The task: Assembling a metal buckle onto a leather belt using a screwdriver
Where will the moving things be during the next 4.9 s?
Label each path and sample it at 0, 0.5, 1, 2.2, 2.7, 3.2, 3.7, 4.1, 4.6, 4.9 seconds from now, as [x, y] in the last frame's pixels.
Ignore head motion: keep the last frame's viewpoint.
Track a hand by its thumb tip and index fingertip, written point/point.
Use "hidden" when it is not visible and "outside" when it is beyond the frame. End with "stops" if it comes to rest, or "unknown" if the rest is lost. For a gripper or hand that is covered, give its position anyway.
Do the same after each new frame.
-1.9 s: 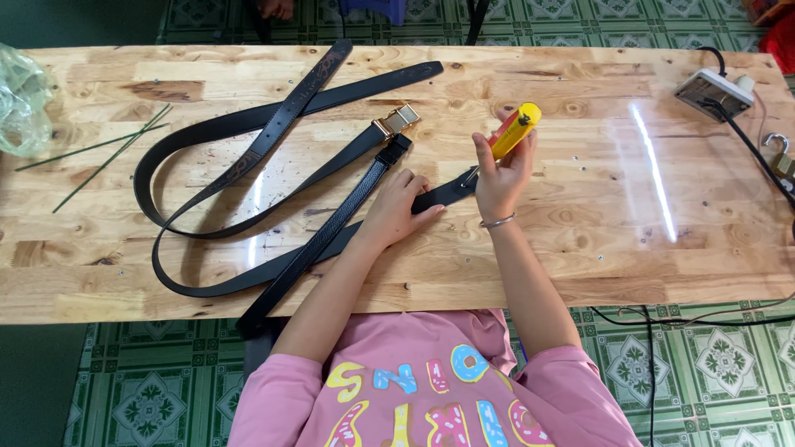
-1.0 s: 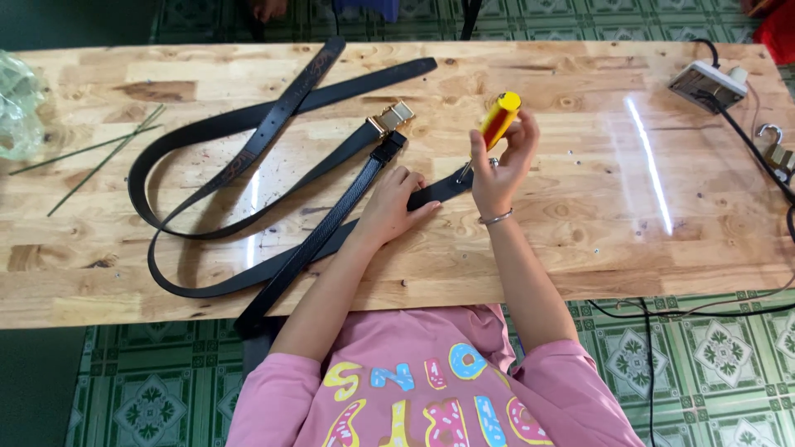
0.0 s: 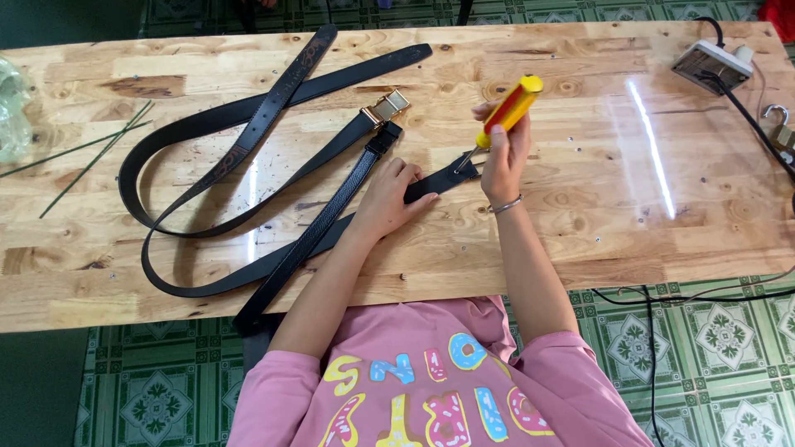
left hand: [435, 198]/[420, 179] [435, 198]/[420, 179] [435, 197]/[420, 179] [451, 185]/[448, 166] [454, 178]/[453, 168] stops
right hand: [496, 121]/[496, 110] [468, 124]/[518, 114] [459, 120]/[507, 116] [483, 130]/[498, 105] [482, 131]/[488, 104] [480, 126]/[494, 114] [462, 127]/[507, 111] [474, 117]/[499, 101] [480, 120]/[503, 104] [467, 118]/[515, 106]

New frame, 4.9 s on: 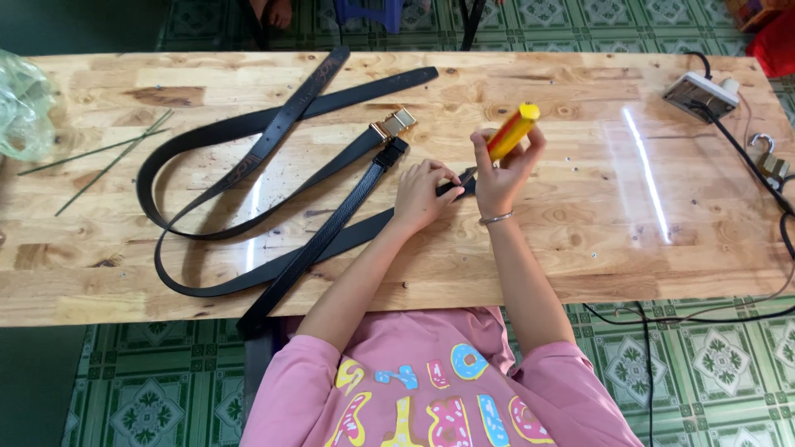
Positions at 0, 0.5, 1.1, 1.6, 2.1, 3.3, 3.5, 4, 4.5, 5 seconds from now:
yellow and red screwdriver: [507, 137] [497, 136] [499, 136] [494, 135] [477, 131] [465, 137] stops
right hand: [473, 135]/[518, 125] [486, 148]/[505, 125] [484, 143]/[502, 133] [479, 147]/[493, 132] [470, 137]/[483, 117] [460, 142]/[461, 137] stops

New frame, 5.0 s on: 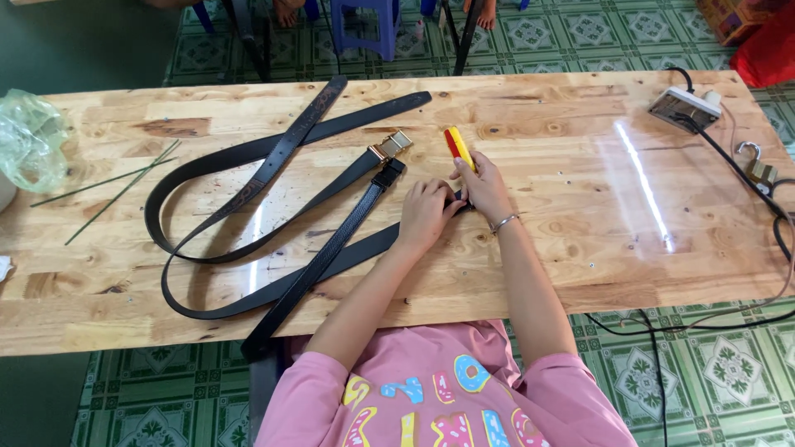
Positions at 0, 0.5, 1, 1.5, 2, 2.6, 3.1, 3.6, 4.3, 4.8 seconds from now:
yellow and red screwdriver: [461, 153] [461, 152] [462, 153] [482, 151] [452, 173] [444, 181] [505, 153] [551, 154] [469, 169] [468, 166]
metal pin buckle with leather tab: [463, 199] [464, 204] [466, 199] [483, 194] [492, 188] [492, 188] [492, 188] [492, 188] [479, 194] [477, 194]
left hand: [461, 204]/[450, 202] [458, 204]/[457, 201] [461, 202]/[448, 202] [455, 188]/[449, 197] [429, 174]/[434, 175] [427, 177]/[428, 171] [466, 208]/[450, 180] [464, 214]/[452, 197] stops
right hand: [457, 158]/[457, 155] [458, 158]/[457, 155] [457, 159]/[456, 156] [463, 160]/[467, 159] [442, 182]/[444, 167] [436, 189]/[438, 174] [501, 165]/[513, 151] [541, 170]/[551, 163] [456, 181]/[471, 176] [458, 177]/[472, 172]

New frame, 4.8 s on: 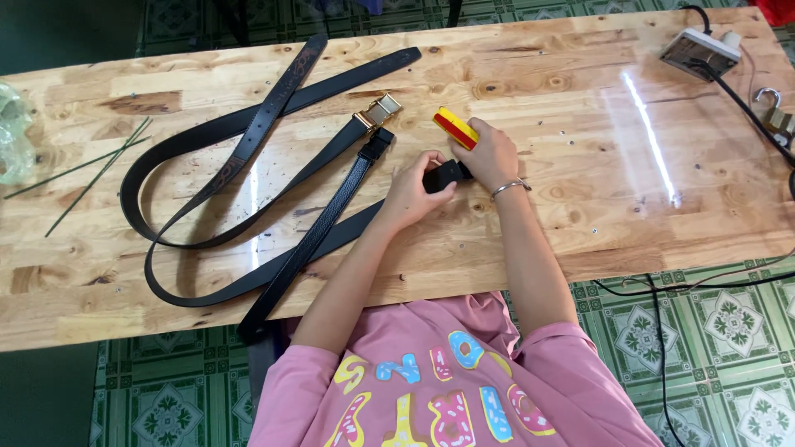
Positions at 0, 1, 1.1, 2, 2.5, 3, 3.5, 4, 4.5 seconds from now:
yellow and red screwdriver: [460, 132] [473, 113] [476, 111] [479, 115] [476, 120] [468, 123] [501, 115] [497, 122] [508, 123]
metal pin buckle with leather tab: [460, 170] [460, 161] [458, 159] [467, 163] [471, 168] [464, 174] [477, 168] stops
left hand: [458, 187]/[445, 162] [449, 178]/[433, 154] [445, 165]/[430, 142] [419, 155]/[423, 145] [432, 171]/[432, 170] [433, 166]/[438, 163] [436, 181]/[442, 164] [463, 187]/[461, 169] [460, 191]/[473, 163]
right hand: [450, 144]/[465, 137] [455, 122]/[472, 131] [463, 119]/[473, 128] [466, 124]/[480, 132] [463, 133]/[479, 138] [454, 137]/[468, 141] [489, 125]/[503, 123] [489, 136]/[500, 112] [473, 182]/[465, 135]

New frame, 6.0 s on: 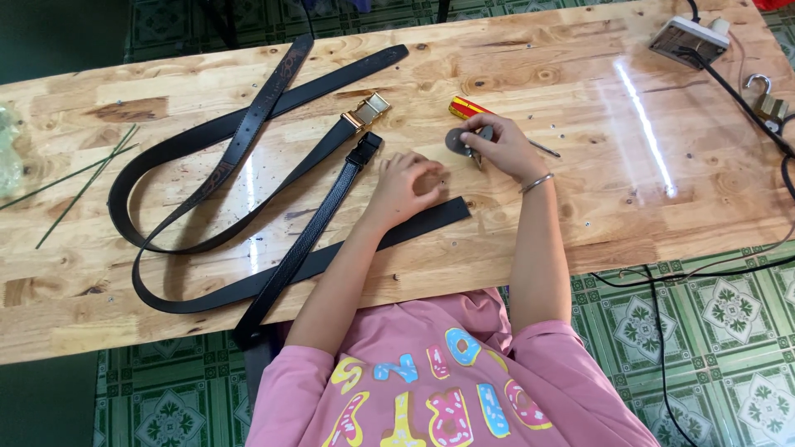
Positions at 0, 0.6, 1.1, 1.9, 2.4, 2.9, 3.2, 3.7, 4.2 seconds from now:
metal pin buckle with leather tab: [466, 143] [453, 159] [450, 160] [449, 159] [448, 157] [447, 158] [450, 160] [467, 150] [463, 165]
left hand: [439, 186]/[442, 169] [430, 164]/[433, 155] [428, 168]/[428, 145] [424, 169]/[424, 148] [428, 168]/[428, 146] [429, 164]/[425, 140] [430, 167]/[417, 136] [461, 219]/[442, 203] [434, 183]/[433, 162]
right hand: [462, 136]/[461, 128] [440, 163]/[438, 151] [434, 165]/[434, 151] [436, 161]/[435, 150] [436, 161]/[434, 149] [436, 156]/[435, 148] [440, 163]/[441, 156] [462, 153]/[465, 145] [449, 171]/[449, 166]

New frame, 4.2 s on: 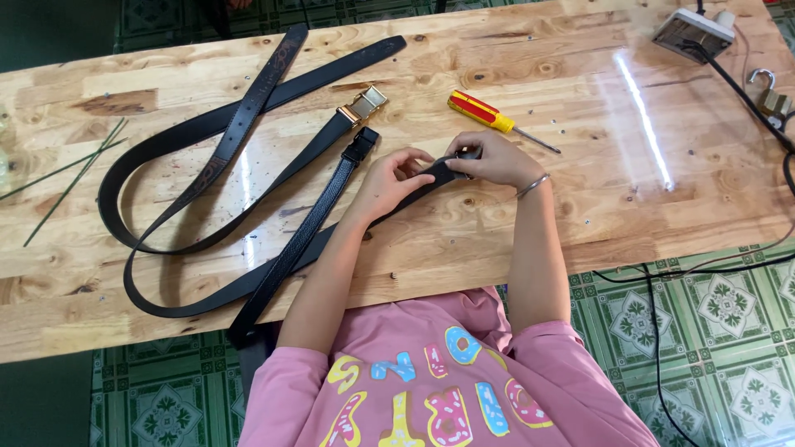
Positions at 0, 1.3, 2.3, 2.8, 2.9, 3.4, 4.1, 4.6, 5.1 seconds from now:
metal pin buckle with leather tab: [462, 160] [459, 169] [461, 176] [459, 177] [457, 177] [458, 164] [464, 158] [464, 165] [456, 159]
left hand: [433, 179]/[432, 157] [434, 179]/[435, 170] [429, 172]/[435, 172] [434, 169]/[437, 173] [433, 174]/[435, 173] [431, 167]/[433, 159] [435, 179]/[437, 166] [436, 184]/[432, 175] [431, 176]/[430, 168]
right hand: [448, 166]/[448, 162] [447, 166]/[445, 168] [443, 171]/[440, 159] [442, 171]/[439, 160] [442, 170]/[439, 158] [445, 178]/[446, 160] [451, 168]/[447, 137] [541, 104]/[551, 96] [524, 96]/[528, 95]

